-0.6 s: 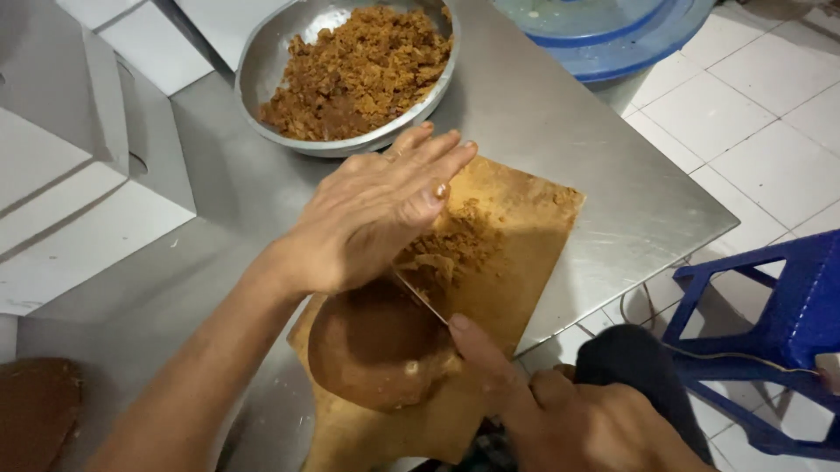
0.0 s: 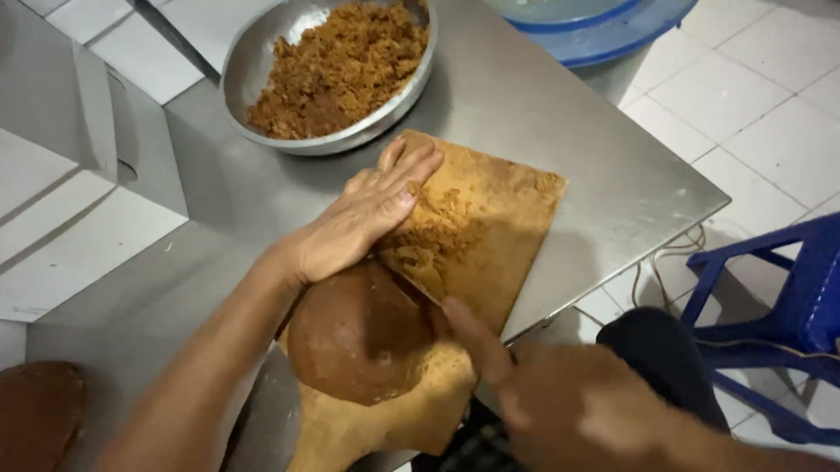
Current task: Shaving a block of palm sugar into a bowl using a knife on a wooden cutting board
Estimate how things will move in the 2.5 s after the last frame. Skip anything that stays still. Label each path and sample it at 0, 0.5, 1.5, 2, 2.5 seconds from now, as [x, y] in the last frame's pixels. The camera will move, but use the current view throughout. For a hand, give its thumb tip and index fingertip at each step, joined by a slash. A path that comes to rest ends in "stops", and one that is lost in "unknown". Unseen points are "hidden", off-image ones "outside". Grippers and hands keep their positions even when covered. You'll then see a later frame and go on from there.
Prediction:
kitchen knife with black handle: [428, 295] [392, 312] [429, 306] [388, 291] [395, 301]
left hand: [413, 195]/[440, 153] [377, 201]/[398, 140] [411, 212]/[448, 160] [377, 194]/[381, 123] [384, 211]/[389, 134]
right hand: [523, 415]/[454, 301] [477, 442]/[425, 323] [525, 423]/[461, 310] [510, 418]/[403, 291] [496, 388]/[417, 291]

